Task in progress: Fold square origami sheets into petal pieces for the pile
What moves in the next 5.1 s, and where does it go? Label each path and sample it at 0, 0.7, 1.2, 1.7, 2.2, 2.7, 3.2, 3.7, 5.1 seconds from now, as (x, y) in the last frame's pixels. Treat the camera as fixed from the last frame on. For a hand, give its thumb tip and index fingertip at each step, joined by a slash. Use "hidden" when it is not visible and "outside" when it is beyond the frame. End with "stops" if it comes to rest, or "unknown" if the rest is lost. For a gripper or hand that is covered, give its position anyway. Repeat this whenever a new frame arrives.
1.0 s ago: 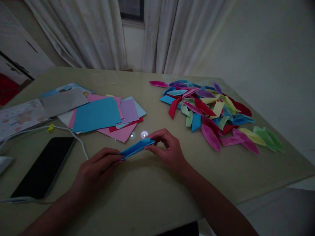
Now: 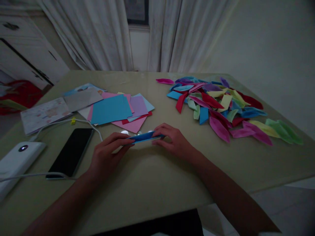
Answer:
blue folded paper petal: (144, 137) (146, 140) (148, 141) (146, 138) (145, 141) (150, 141) (146, 141) (149, 139) hidden
left hand: (130, 144)/(134, 142) (132, 142)/(136, 139) (134, 144)/(140, 137) (134, 142)/(136, 136) (139, 145)/(144, 134) (149, 146)/(147, 137) (145, 148)/(148, 143) (143, 148)/(147, 143) (144, 149)/(149, 145)
right hand: (153, 141)/(152, 139) (156, 135)/(157, 140) (159, 132)/(160, 135) (158, 133)/(158, 133) (151, 142)/(151, 141) (153, 146)/(149, 137) (151, 151)/(145, 139) (149, 149)/(146, 143) (150, 148)/(148, 147)

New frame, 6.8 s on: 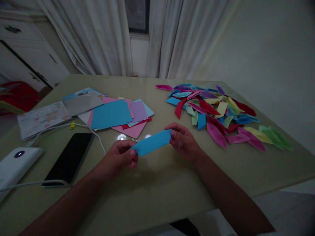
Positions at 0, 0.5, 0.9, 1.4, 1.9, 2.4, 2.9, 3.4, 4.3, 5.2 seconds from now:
blue folded paper petal: (153, 143) (154, 142) (147, 146) (150, 144) (150, 145) (149, 148) (149, 149) (149, 149) (156, 142) (156, 143)
left hand: (137, 151)/(138, 152) (141, 143)/(141, 143) (146, 153)/(148, 142) (147, 155)/(148, 148) (145, 154)/(150, 146) (143, 153)/(150, 148) (145, 153)/(149, 150) (145, 152)/(147, 149) (137, 141)/(138, 138) (141, 144)/(140, 146)
right hand: (170, 132)/(166, 130) (167, 134)/(164, 130) (152, 156)/(147, 143) (152, 153)/(149, 150) (151, 153)/(149, 151) (150, 155)/(150, 152) (151, 152)/(150, 151) (150, 154)/(148, 151) (168, 140)/(168, 139) (174, 136)/(170, 135)

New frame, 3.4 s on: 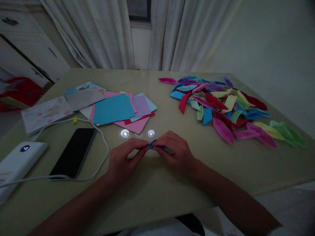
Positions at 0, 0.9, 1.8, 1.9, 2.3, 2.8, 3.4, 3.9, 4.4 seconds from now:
blue folded paper petal: (153, 145) (159, 138) (160, 139) (159, 139) (158, 148) (158, 166) (170, 121) (200, 75) (190, 85)
left hand: (148, 148)/(150, 145) (140, 137)/(141, 133) (144, 140)/(143, 141) (142, 139)/(142, 142) (143, 144)/(143, 144) (139, 176)/(150, 158) (136, 130)/(135, 124) (130, 128)/(125, 117) (131, 129)/(130, 120)
right hand: (154, 150)/(151, 147) (173, 136)/(172, 135) (179, 132)/(174, 131) (178, 132)/(174, 132) (174, 144)/(172, 139) (177, 156)/(174, 152) (179, 123)/(181, 121) (204, 85)/(204, 82) (151, 106)/(154, 106)

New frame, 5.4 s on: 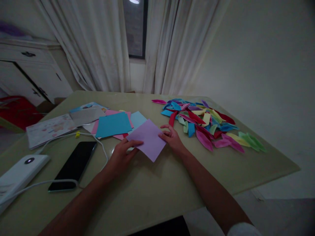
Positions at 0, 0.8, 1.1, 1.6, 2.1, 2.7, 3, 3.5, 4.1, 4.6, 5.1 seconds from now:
purple origami sheet: (149, 140) (144, 139) (143, 141) (147, 146) (148, 146) (148, 146) (148, 146) (149, 145) (163, 150) (146, 139) (141, 148)
left hand: (138, 147)/(142, 141) (139, 143)/(134, 138) (141, 145)/(132, 136) (139, 142)/(138, 151) (139, 144)/(139, 152) (137, 144)/(137, 153) (137, 144)/(136, 154) (136, 143)/(138, 146) (142, 155)/(147, 151) (133, 142)/(134, 144) (142, 148)/(143, 162)
right hand: (158, 135)/(160, 129) (168, 134)/(159, 130) (158, 138)/(160, 140) (156, 140)/(160, 139) (157, 139)/(160, 135) (157, 138)/(160, 135) (158, 138)/(160, 135) (163, 132)/(162, 132) (143, 152)/(130, 155) (178, 128)/(163, 135) (147, 149)/(148, 158)

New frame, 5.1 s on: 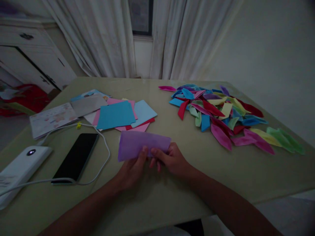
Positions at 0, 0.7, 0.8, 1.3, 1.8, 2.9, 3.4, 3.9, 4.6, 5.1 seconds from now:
purple origami sheet: (144, 145) (157, 131) (157, 130) (157, 130) (158, 131) (158, 132) (153, 131) (151, 131) stops
left hand: (146, 146)/(147, 160) (138, 140)/(136, 126) (137, 139)/(135, 126) (137, 140)/(136, 127) (136, 140)/(137, 129) (137, 141)/(138, 131) (138, 141)/(140, 137) (139, 142)/(140, 140) (142, 142)/(134, 130) (141, 138)/(137, 131)
right hand: (151, 148)/(152, 157) (162, 136)/(163, 147) (162, 135)/(164, 147) (162, 135)/(164, 145) (162, 136)/(164, 146) (162, 136)/(165, 147) (162, 137)/(166, 127) (162, 142)/(162, 137) (164, 137)/(165, 140) (163, 136)/(171, 131)

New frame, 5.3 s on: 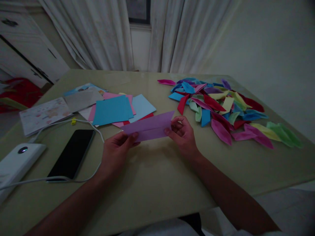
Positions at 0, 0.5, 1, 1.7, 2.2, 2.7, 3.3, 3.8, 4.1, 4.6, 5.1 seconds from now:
purple origami sheet: (149, 127) (149, 126) (149, 126) (157, 128) (157, 128) (153, 117) (160, 109) (144, 140) (149, 163) (146, 144) (157, 139)
left hand: (139, 133)/(138, 135) (139, 132)/(139, 136) (141, 133)/(140, 139) (150, 143)/(149, 153) (147, 139)/(148, 147) (133, 129)/(134, 126) (107, 120)/(123, 122) (124, 125)/(142, 135) (149, 149)/(152, 147) (140, 139)/(136, 124) (150, 155)/(151, 138)
right hand: (164, 130)/(174, 124) (165, 128)/(171, 121) (166, 127)/(172, 121) (166, 127)/(157, 133) (163, 129)/(160, 135) (171, 120)/(170, 137) (173, 119)/(172, 136) (165, 129)/(169, 140) (157, 136)/(163, 140) (155, 142)/(157, 131) (162, 130)/(166, 123)

